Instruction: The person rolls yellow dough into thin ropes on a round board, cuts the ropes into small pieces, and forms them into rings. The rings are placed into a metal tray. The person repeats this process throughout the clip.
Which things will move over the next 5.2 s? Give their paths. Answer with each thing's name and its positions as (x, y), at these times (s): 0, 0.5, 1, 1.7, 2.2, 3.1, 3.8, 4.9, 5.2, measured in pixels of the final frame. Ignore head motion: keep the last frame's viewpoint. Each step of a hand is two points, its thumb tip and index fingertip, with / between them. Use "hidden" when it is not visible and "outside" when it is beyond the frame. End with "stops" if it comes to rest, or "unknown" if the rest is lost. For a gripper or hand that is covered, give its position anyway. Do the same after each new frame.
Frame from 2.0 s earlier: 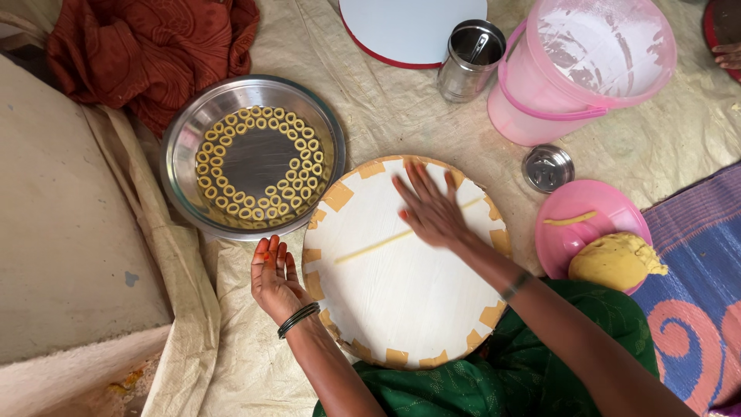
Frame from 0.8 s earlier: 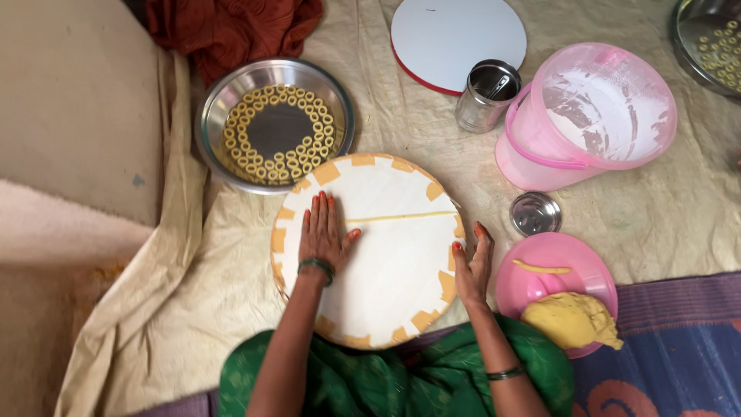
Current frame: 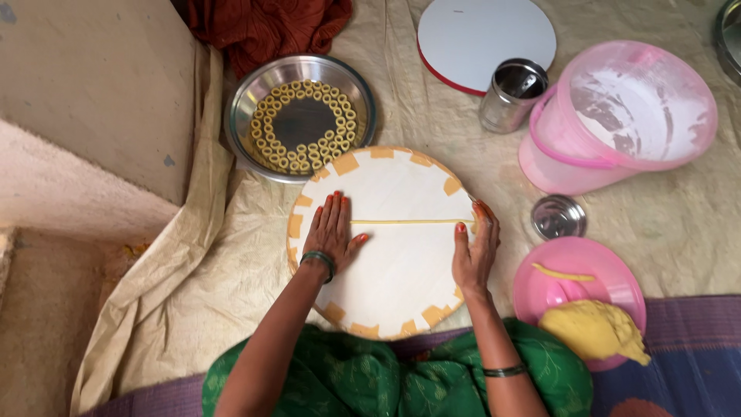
long yellow dough rope: (398, 221) (398, 231) (398, 211) (391, 234) (390, 200) (395, 203) (391, 210) (388, 221) (388, 237)
left hand: (366, 232)/(344, 197) (364, 256)/(349, 216) (377, 213)/(359, 181) (392, 263)/(374, 221) (384, 198)/(365, 163) (394, 199)/(375, 166) (404, 207)/(384, 172) (420, 236)/(402, 199) (436, 275)/(420, 231)
right hand: (459, 224)/(473, 204) (463, 220)/(473, 203) (468, 215)/(475, 198) (470, 219)/(471, 202) (476, 216)/(478, 201) (480, 217)/(478, 202) (486, 218)/(484, 202) stops

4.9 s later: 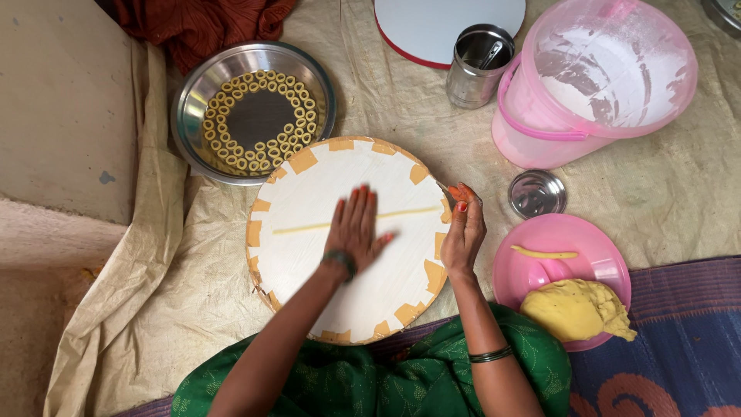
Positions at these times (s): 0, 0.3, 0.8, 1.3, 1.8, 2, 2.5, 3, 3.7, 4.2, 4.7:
long yellow dough rope: (359, 218) (361, 235) (354, 223) (360, 236) (360, 240) (358, 219) (359, 223) (360, 214) (358, 213) (359, 209) (360, 227)
left hand: (394, 230)/(373, 192) (414, 270)/(395, 224) (412, 229)/(390, 191) (449, 252)/(433, 208) (448, 260)/(430, 216) (452, 232)/(432, 191) (440, 238)/(429, 198) (307, 239)/(288, 210) (317, 249)/(290, 216) (329, 226)/(303, 194) (336, 266)/(314, 227)
right hand: (462, 203)/(460, 185) (464, 202)/(463, 185) (473, 202)/(468, 186) (479, 202)/(471, 185) (481, 201)/(472, 184) (480, 201)/(471, 185) (472, 200)/(466, 187) (457, 199)/(453, 186) (451, 202)/(446, 189) stops

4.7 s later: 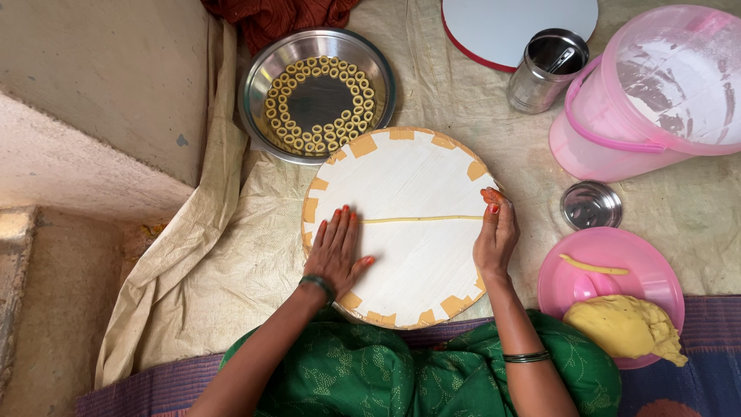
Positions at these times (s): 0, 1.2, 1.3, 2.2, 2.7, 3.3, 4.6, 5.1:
long yellow dough rope: (401, 219) (400, 215) (398, 199) (401, 219) (401, 233) (402, 213) (406, 236) (404, 211)
left hand: (373, 254)/(355, 213) (381, 195)/(361, 159) (377, 172)/(353, 139) (380, 193)/(359, 154) (378, 224)/(363, 183) (391, 175)/(367, 141) (429, 240)/(413, 196) (442, 174)/(419, 141)

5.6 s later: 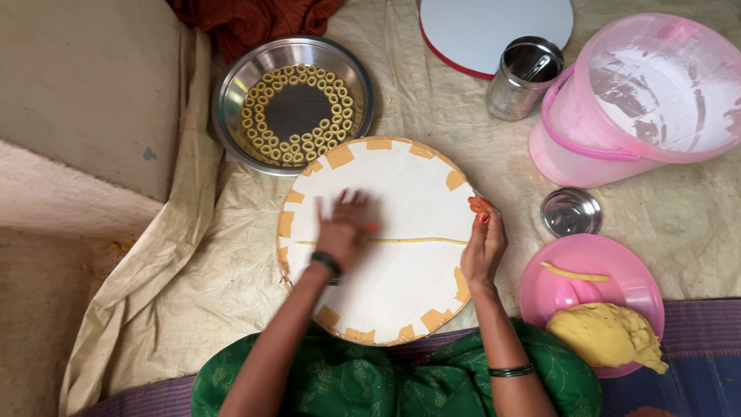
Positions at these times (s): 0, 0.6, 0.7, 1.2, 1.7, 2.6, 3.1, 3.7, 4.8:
long yellow dough rope: (389, 240) (385, 241) (384, 240) (422, 240) (397, 230) (392, 245) (396, 250) stops
small yellow dough ring: hidden hidden hidden hidden hidden hidden (397, 220) (394, 223) (367, 201)
left hand: (373, 228)/(366, 197) (309, 247)/(313, 244) (313, 247)/(314, 241) (359, 239)/(362, 232) (380, 241)/(389, 237) (390, 230)/(399, 220) (390, 237)/(401, 225) (388, 231)/(392, 230) (370, 217)/(373, 207)
right hand: (484, 214)/(474, 201) (468, 214)/(465, 202) (459, 214)/(458, 202) (369, 248)/(370, 236) (401, 229)/(398, 225) (392, 241)/(387, 240) (400, 246)/(396, 248) (404, 243)/(399, 243) (405, 237)/(398, 237)

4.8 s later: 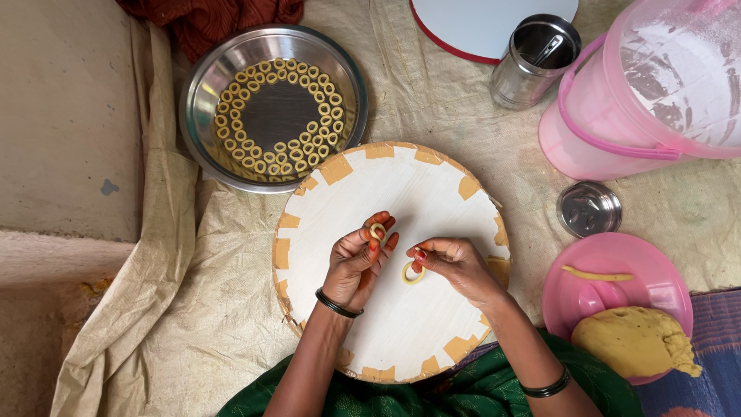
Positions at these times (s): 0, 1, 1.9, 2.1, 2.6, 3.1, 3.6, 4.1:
long yellow dough rope: (411, 275) (411, 275) (424, 249) (429, 240) (433, 252) (420, 254) (427, 258) (425, 251)
small yellow dough ring: (377, 232) (331, 230) stops
left hand: (380, 243)/(382, 232) (341, 229)/(345, 214) (394, 250)/(402, 237) (403, 260)/(411, 245) (409, 258)/(417, 255) (406, 246)/(413, 236) (405, 258)/(415, 243) (394, 251)/(394, 242)
right hand: (419, 257)/(410, 255) (420, 254)/(407, 250) (415, 259)/(410, 255) (429, 249)/(422, 238) (417, 259)/(409, 242) (410, 264)/(406, 259) (416, 266)/(411, 266) (423, 257)/(415, 255)

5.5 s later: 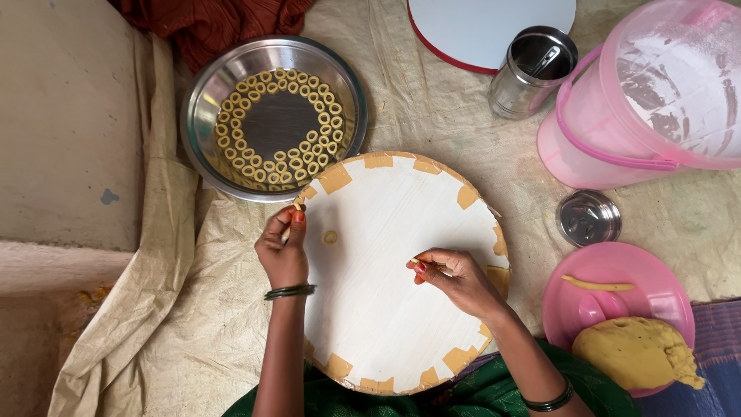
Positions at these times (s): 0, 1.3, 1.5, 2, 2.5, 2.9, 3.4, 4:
long yellow dough rope: (418, 264) (420, 260) (423, 254) (433, 253) (425, 263) (429, 272) (440, 264) (436, 264)
small yellow dough ring: (299, 207) (333, 202) stops
small yellow dough ring: hidden hidden hidden hidden (418, 250) (415, 259) (409, 246) (396, 242)
left hand: (303, 213)/(305, 207) (400, 263)/(407, 248) (399, 264)/(402, 244) (411, 266)/(421, 259) (412, 266)/(424, 247) (411, 272)/(421, 258) (408, 255)/(416, 246) (389, 248)/(395, 244)
right hand: (416, 269)/(409, 269) (416, 271)/(418, 263) (424, 264)/(420, 258) (426, 260)/(425, 249) (420, 272)/(418, 263) (421, 277)/(415, 274) (429, 267)/(421, 261) (426, 268)/(417, 264)

